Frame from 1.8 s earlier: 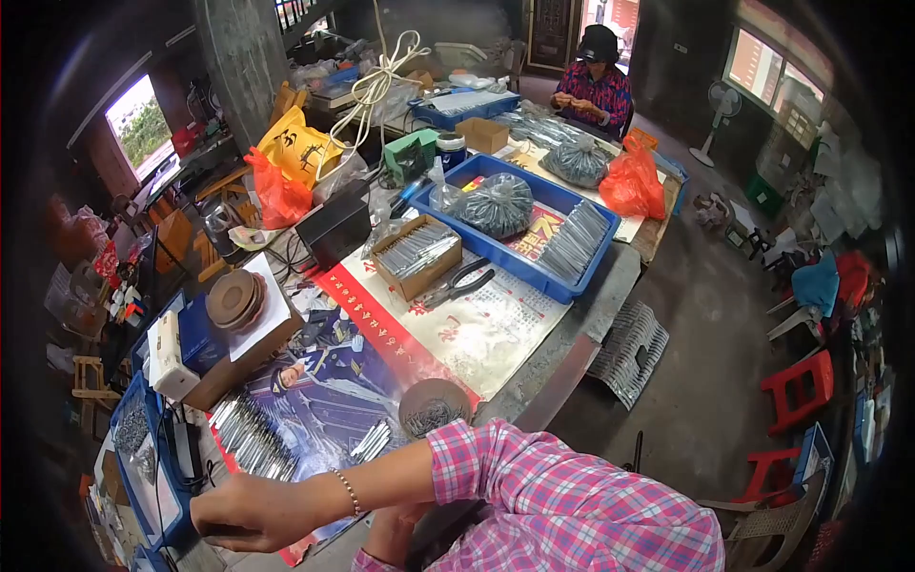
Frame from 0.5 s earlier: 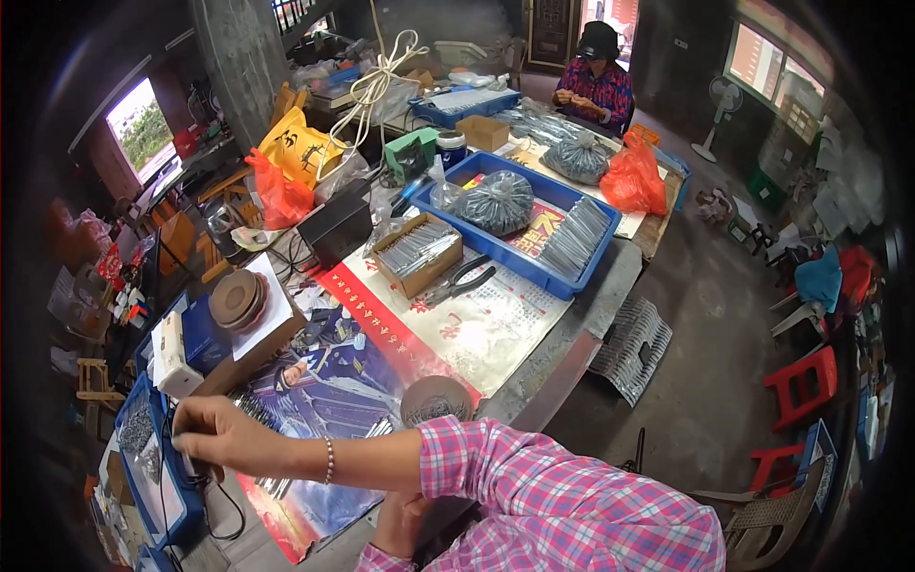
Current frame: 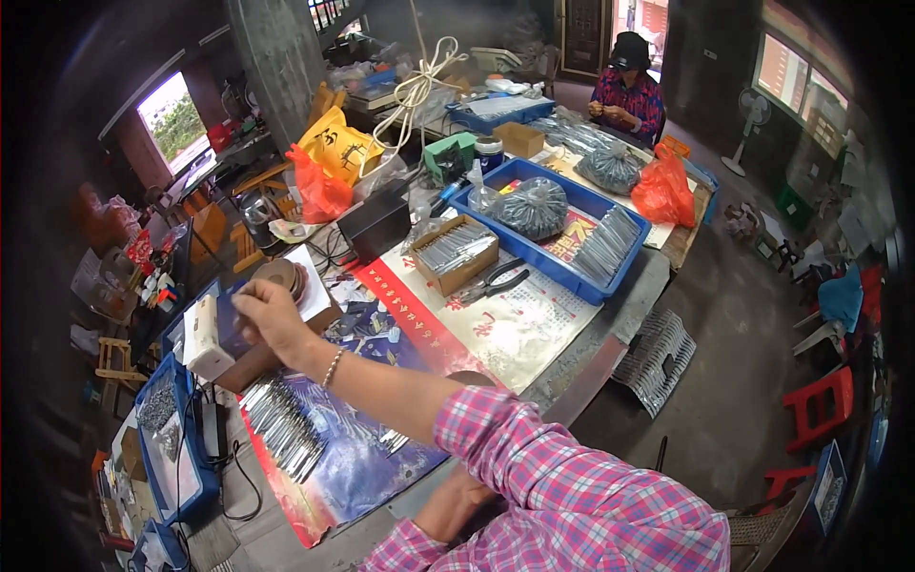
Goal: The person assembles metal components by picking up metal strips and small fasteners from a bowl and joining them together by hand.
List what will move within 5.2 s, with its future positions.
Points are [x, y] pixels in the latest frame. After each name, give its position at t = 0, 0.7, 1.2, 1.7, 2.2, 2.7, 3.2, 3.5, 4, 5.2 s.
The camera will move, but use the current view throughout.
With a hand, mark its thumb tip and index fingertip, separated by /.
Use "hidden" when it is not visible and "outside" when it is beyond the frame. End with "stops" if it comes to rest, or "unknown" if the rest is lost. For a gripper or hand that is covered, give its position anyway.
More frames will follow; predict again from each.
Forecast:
small metal fastener: hidden [498, 358] [490, 370] [484, 365] [480, 363] stops
left hand: [511, 438]/[529, 429] [392, 491]/[390, 476] [391, 459]/[386, 445] [393, 438]/[393, 425] [393, 435]/[392, 426] [394, 433]/[392, 425] [390, 435]/[388, 426] stops
right hand: [237, 297]/[238, 303] [496, 364]/[498, 357] [489, 375]/[487, 370] [482, 370]/[484, 367] [479, 370]/[480, 367] [478, 368]/[480, 367] [476, 370]/[478, 368] stops

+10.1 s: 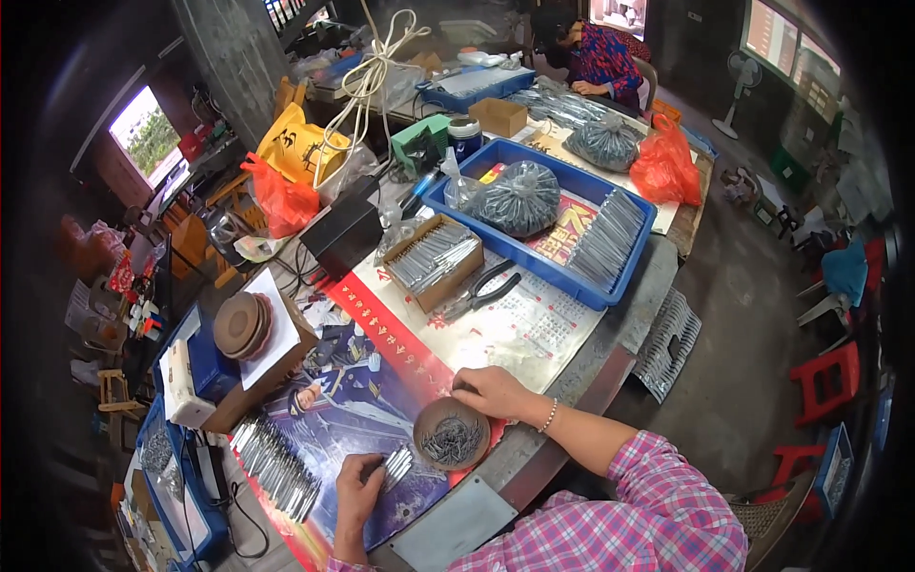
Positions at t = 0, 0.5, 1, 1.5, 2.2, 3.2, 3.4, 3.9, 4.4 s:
small dark metal clip: hidden hidden hidden hidden hidden [367, 509] [380, 522] [381, 538] [390, 538]
left hand: [381, 471]/[377, 459] [386, 472]/[383, 460] [385, 469]/[383, 457] [387, 471]/[381, 461] [391, 461]/[383, 457] [376, 507]/[373, 499] [386, 523]/[386, 517] [391, 536]/[391, 532] [400, 530]/[395, 524]
right hand: [456, 395]/[459, 387] [469, 381]/[470, 380] [467, 382]/[467, 377] [465, 389]/[466, 384] [470, 378]/[471, 374] [460, 397]/[463, 387] stops

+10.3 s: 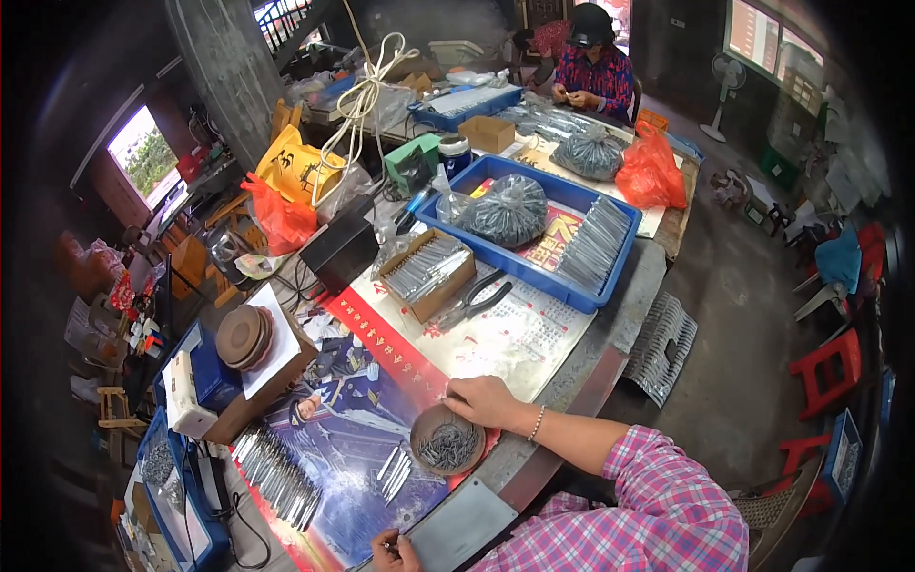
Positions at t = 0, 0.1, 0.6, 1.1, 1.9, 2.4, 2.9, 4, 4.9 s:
small dark metal clip: [392, 548] [390, 546] [391, 549] [388, 555] [400, 564] [385, 538] [389, 540] stops
left hand: [401, 535]/[397, 530] [400, 535]/[396, 531] [401, 536]/[395, 532] [397, 546]/[389, 539] [405, 557]/[395, 550] [395, 533]/[391, 524] stops

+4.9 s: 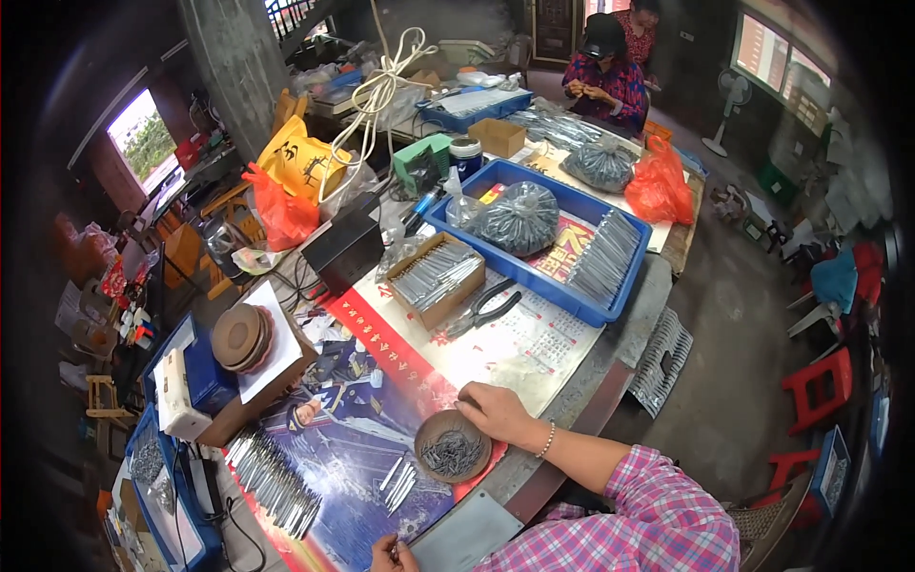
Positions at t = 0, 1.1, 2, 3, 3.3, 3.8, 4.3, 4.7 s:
small dark metal clip: [395, 551] [397, 553] [375, 553] hidden hidden hidden hidden hidden
left hand: [402, 542]/[394, 536] [405, 545]/[396, 540] [386, 550]/[379, 542] [393, 470]/[383, 465] [393, 487]/[384, 484] [377, 515]/[372, 511] [404, 522]/[393, 518] [395, 510]/[387, 511]

